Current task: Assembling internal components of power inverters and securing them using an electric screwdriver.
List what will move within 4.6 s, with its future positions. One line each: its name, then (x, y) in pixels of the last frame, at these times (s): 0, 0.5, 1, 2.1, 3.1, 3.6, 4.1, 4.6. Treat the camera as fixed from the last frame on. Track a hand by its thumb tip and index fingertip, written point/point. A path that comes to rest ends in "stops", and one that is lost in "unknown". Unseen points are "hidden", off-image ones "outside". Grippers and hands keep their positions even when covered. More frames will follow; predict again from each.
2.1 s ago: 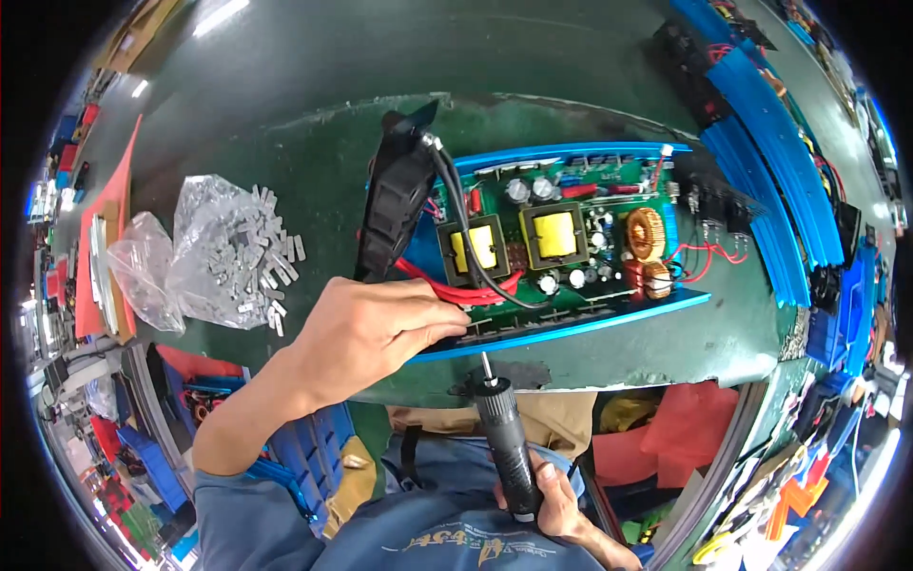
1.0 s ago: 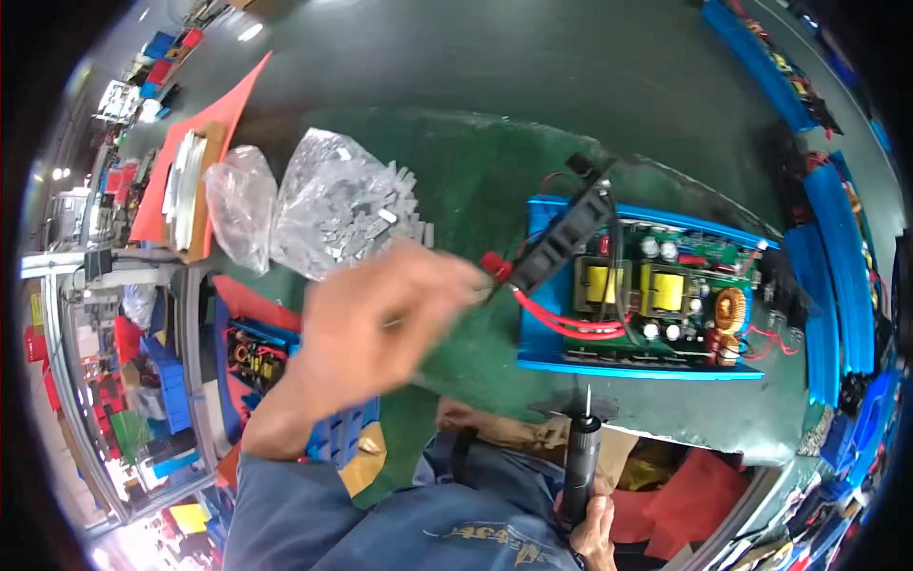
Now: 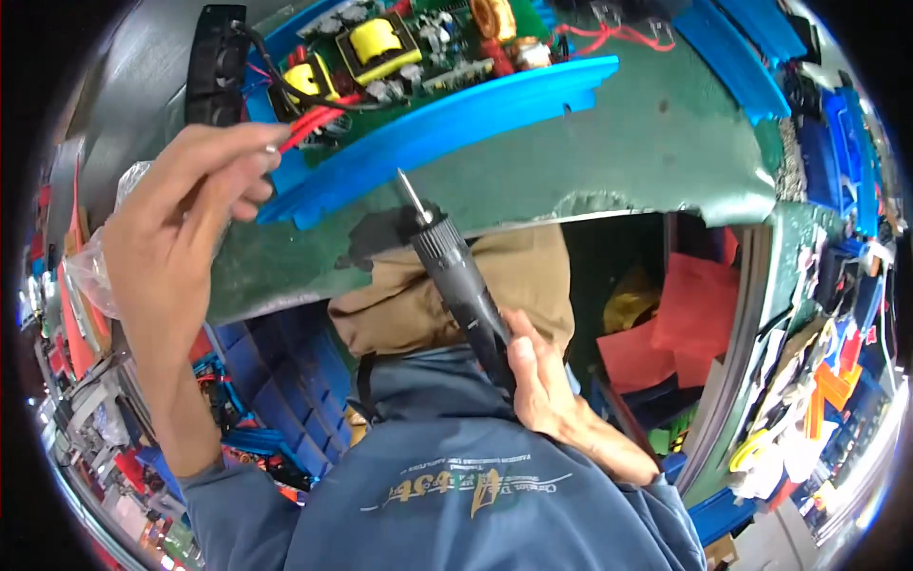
black electric screwdriver: (459, 290) (435, 286) (427, 285) (448, 324) (657, 244) (689, 111) (699, 134) (699, 162)
small metal clamp plate: (274, 147) (346, 133) (343, 133) hidden hidden hidden hidden hidden
left hand: (237, 160)/(261, 129) (299, 131)/(305, 110) (311, 136)/(323, 118) (325, 199)/(340, 151) outside unknown
right hand: (504, 340)/(485, 309) (484, 328)/(470, 298) (472, 322)/(452, 312) (514, 335)/(435, 349) (626, 315)/(666, 254) (699, 172)/(723, 138) (703, 186)/(728, 158) (696, 220)/(725, 181)

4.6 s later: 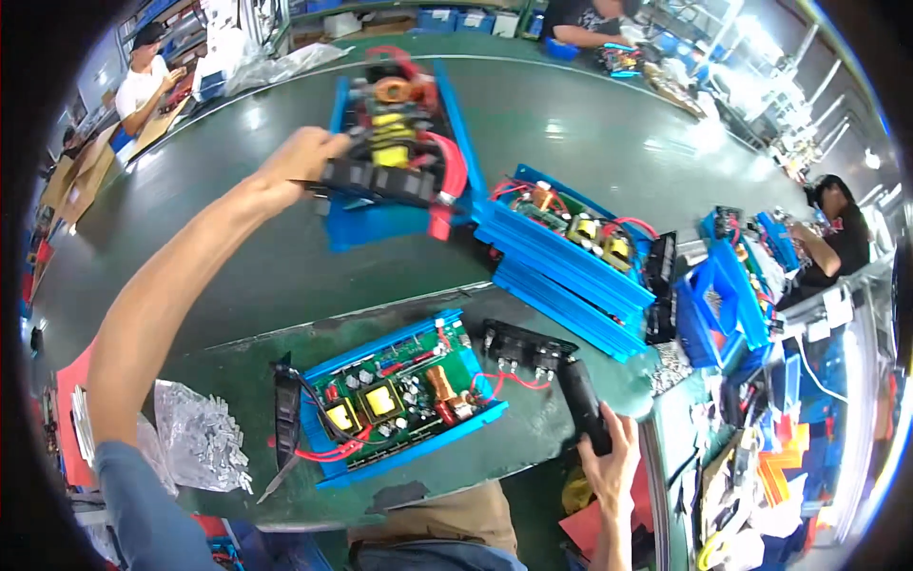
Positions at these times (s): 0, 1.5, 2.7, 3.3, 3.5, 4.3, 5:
black electric screwdriver: (582, 403) (572, 420) hidden hidden hidden hidden (545, 422)
open blue power inverter: (397, 400) (377, 381) (427, 413) (408, 404) stops
open blue power inverter: (397, 150) (607, 244) stops
metal tweezers: (278, 478) (278, 478) (278, 478) (278, 478) (276, 478) (278, 472) (256, 483)
left hand: (338, 145)/(327, 171) (342, 330)/(310, 353) (414, 456)/(469, 464) (333, 507)/(334, 494) (286, 483)/(274, 472) (280, 476)/(282, 469) (254, 489)/(254, 474)
right hand: (585, 441)/(602, 408) (583, 448)/(595, 415) (533, 410)/(543, 343) (485, 360)/(467, 332) (339, 423)/(311, 415) (232, 463)/(216, 461) (261, 454)/(245, 446)

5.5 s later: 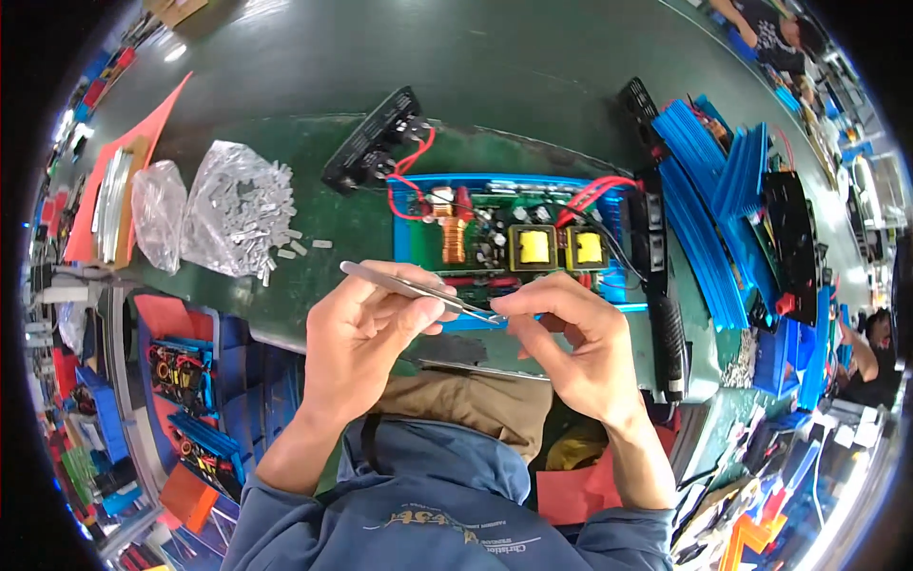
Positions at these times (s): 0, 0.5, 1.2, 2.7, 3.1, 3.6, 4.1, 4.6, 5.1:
black electric screwdriver: (669, 340) (673, 333) (520, 407) (538, 424) (540, 425) (535, 423) (536, 427) (559, 437) (518, 420)
metal tweezers: (421, 291) (480, 303) (504, 270) (529, 322) (541, 344) (554, 369) (555, 377) (418, 297) (345, 275)
small metal clamp plate: (496, 318) (538, 303) (545, 288) (561, 310) (563, 312) (563, 312) (563, 312) hidden hidden
small metal clamp plate: (322, 244) (322, 244) (322, 244) (322, 244) (322, 244) (322, 244) (322, 244) (322, 244) (360, 241)
left hand: (423, 304)/(419, 278) (484, 306)/(485, 294) (517, 276)/(518, 254) (524, 319)/(538, 304) (517, 314)/(530, 274) (519, 341)/(548, 307) (514, 346)/(537, 310) (414, 294)/(422, 280) (299, 246)/(298, 232)
right hand: (516, 326)/(495, 306) (672, 365)/(698, 348) (498, 461)/(524, 429) (572, 453)/(505, 451) (536, 469)/(508, 454) (572, 449)/(504, 449) (569, 447)/(508, 446) (571, 460)/(540, 443) (549, 456)/(506, 438)

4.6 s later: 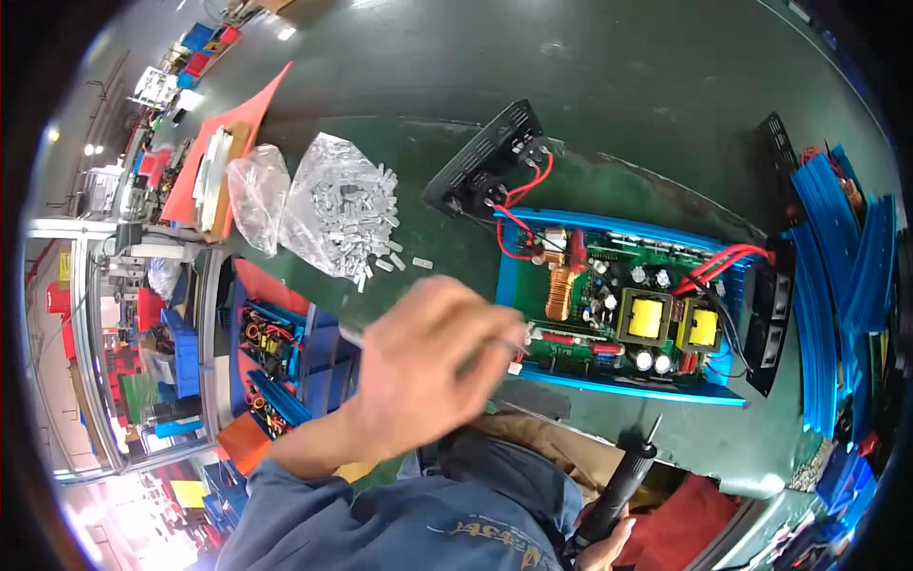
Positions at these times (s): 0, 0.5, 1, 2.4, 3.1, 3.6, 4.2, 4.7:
black electric screwdriver: (619, 490) (579, 467) (578, 455) (574, 470) (573, 468) (575, 474) (578, 482) (610, 471)
metal tweezers: (502, 344) (424, 296) stops
small metal clamp plate: (422, 263) (463, 273) (516, 286) (628, 360) (633, 364) (628, 365) hidden hidden
left hand: (500, 338)/(509, 328) (392, 253)/(392, 238) (470, 277)/(477, 247) (592, 361)/(602, 354) (594, 357)/(605, 353) (592, 362)/(602, 357) (570, 387)/(608, 372) (596, 385)/(618, 361)
right hand: (621, 516)/(600, 487) (599, 513)/(567, 478) (602, 505)/(576, 466) (601, 505)/(555, 477) (600, 503)/(555, 475) (614, 500)/(542, 481) (621, 503)/(540, 487) (631, 498)/(570, 477)

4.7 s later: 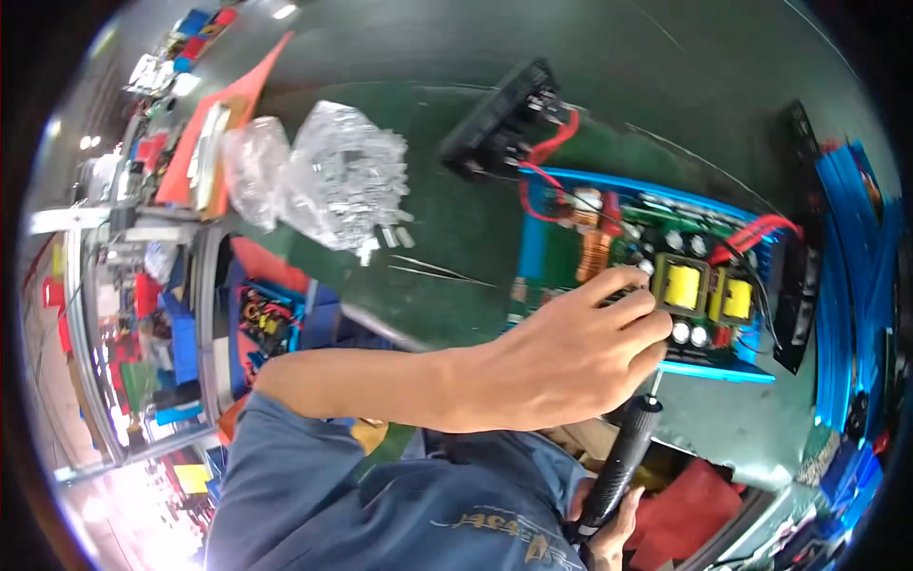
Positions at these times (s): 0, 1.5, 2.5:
black electric screwdriver: (622, 461) (573, 427) (562, 457)
small metal clamp plate: hidden (596, 302) (615, 332)
left hand: (622, 375)/(645, 350) (587, 299)/(590, 277) (587, 339)/(596, 322)
right hand: (643, 490)/(581, 466) (582, 473)/(574, 444) (602, 484)/(535, 462)

